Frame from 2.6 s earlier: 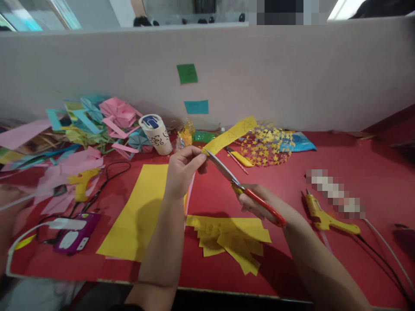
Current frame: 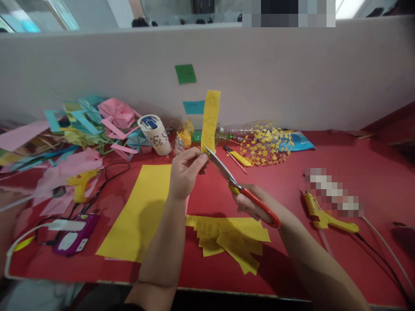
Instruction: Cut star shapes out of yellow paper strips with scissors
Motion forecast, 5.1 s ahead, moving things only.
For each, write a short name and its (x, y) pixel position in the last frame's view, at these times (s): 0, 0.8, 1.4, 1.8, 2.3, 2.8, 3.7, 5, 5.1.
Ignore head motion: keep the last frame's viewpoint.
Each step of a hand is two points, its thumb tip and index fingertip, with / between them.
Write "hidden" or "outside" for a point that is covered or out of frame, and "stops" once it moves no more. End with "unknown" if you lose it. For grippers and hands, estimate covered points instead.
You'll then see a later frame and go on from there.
yellow paper strip with star outlines: (210, 121) (208, 120) (216, 122) (214, 135) (225, 149) (221, 164) (221, 166) (227, 172) (227, 173)
left hand: (208, 155)/(205, 169) (207, 154)/(205, 167) (204, 154)/(206, 162) (205, 151)/(203, 155) (203, 149)/(200, 154) (202, 154)/(200, 155) (200, 156)/(201, 158) (201, 159)/(199, 161) (201, 159)/(200, 162)

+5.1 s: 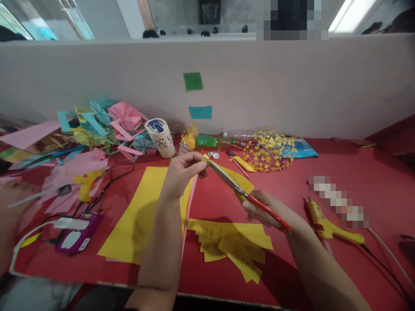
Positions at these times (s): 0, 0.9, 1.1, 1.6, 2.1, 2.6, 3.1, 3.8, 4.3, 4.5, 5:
red-handled scissors: (243, 193) (244, 193) (244, 193) (240, 191) (239, 191) (239, 192) (275, 161) (273, 158) (271, 156) (267, 157) (277, 160)
yellow paper strip with star outlines: (232, 177) (232, 177) (232, 176) (235, 155) (232, 154) (231, 155) (235, 179) (261, 183) (258, 183) (253, 183) (246, 180)
left hand: (208, 163)/(206, 165) (207, 166)/(205, 168) (205, 164)/(205, 167) (209, 161)/(209, 167) (208, 161)/(209, 168) (209, 160)/(209, 165) (221, 171)/(216, 176) (230, 183)/(227, 188) (243, 186)/(242, 188) (255, 186)/(246, 191) (247, 179)/(240, 181)
right hand: (235, 202)/(251, 210) (235, 205)/(252, 210) (234, 205)/(251, 209) (234, 204)/(248, 210) (229, 202)/(247, 211) (227, 204)/(246, 209) (247, 176)/(260, 177) (259, 175)/(266, 172) (260, 173)/(263, 171) (255, 174)/(262, 173) (253, 171)/(263, 174)

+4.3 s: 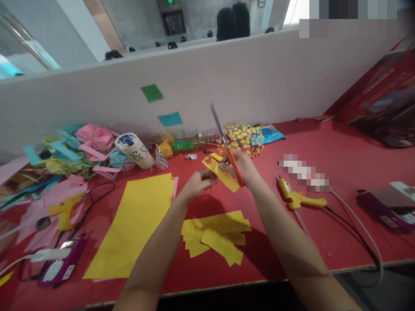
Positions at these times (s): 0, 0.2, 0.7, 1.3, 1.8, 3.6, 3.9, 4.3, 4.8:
red-handled scissors: (227, 148) (223, 149) (227, 150) (218, 161) (201, 180) stops
yellow paper strip with star outlines: (221, 174) (216, 175) (207, 173) (185, 163) (165, 160) (170, 163) (169, 163) (168, 163) (169, 166)
left hand: (215, 180)/(215, 182) (217, 177)/(212, 184) (208, 172)/(204, 176) (190, 164)/(187, 167) (170, 159)/(170, 164) (173, 161)/(172, 169) stops
right hand: (222, 165)/(224, 162) (216, 167)/(222, 164) (210, 164)/(221, 165) (203, 176)/(218, 174) (190, 193)/(212, 192) stops

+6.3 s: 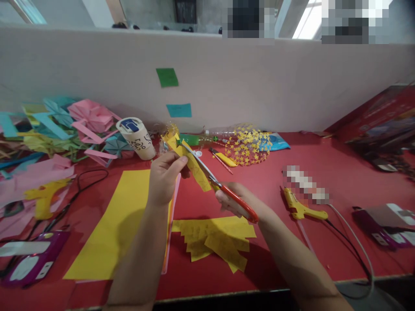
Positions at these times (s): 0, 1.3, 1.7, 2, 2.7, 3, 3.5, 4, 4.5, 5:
red-handled scissors: (217, 183) (220, 183) (221, 183) (227, 173) (218, 185) (219, 186) (220, 186) (217, 183) stops
yellow paper strip with star outlines: (190, 162) (182, 157) (181, 157) (191, 143) (168, 152) (168, 155) (168, 155) (174, 156) (181, 158) (186, 163)
left hand: (186, 158)/(184, 169) (183, 156)/(185, 158) (182, 156)/(184, 158) (175, 147)/(179, 151) (179, 150)/(183, 158) (178, 153)/(180, 160) (178, 153)/(181, 161) (183, 152)/(185, 170) (192, 159)/(191, 160) (187, 155)/(185, 163)
right hand: (208, 193)/(226, 201) (210, 195)/(228, 199) (212, 192)/(230, 198) (224, 176)/(227, 195) (208, 193)/(225, 199) (209, 198)/(227, 201) (210, 200)/(228, 202) (207, 195)/(224, 202) (209, 188)/(220, 197) (211, 193)/(229, 199)

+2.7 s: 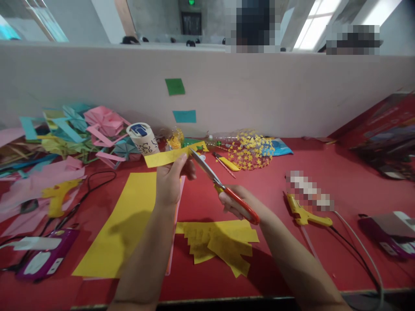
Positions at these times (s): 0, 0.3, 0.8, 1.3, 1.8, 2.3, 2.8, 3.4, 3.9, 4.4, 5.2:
yellow paper strip with star outlines: (176, 155) (176, 158) (176, 158) (182, 159) (188, 161) (192, 165) (196, 168) (197, 168) (197, 167) (195, 167) (193, 158)
left hand: (187, 154)/(190, 161) (185, 156)/(187, 163) (185, 156)/(188, 163) (190, 155)/(192, 172) (198, 162)/(197, 163) (193, 158)/(191, 165) (192, 160)/(189, 174) (192, 161)/(186, 175) (192, 161)/(187, 175) (191, 162)/(187, 175) (186, 152)/(190, 157)
right hand: (213, 194)/(229, 201) (213, 199)/(230, 203) (214, 201)/(231, 204) (212, 197)/(228, 204) (214, 190)/(224, 199) (216, 194)/(232, 201) (216, 199)/(227, 205) (213, 198)/(225, 207) (214, 198)/(225, 206) (212, 198)/(226, 206) (221, 189)/(230, 202)

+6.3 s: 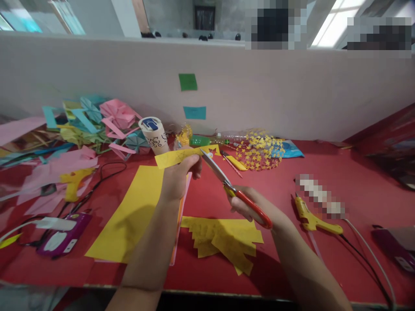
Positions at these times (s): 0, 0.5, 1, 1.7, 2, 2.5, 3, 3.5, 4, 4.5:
right hand: (227, 200)/(239, 207) (228, 200)/(240, 207) (227, 196)/(241, 205) (230, 200)/(247, 206) (228, 200)/(246, 206) (229, 201)/(248, 205) (231, 194)/(243, 203) (225, 195)/(233, 207) (222, 194)/(226, 208) (220, 195)/(226, 208)

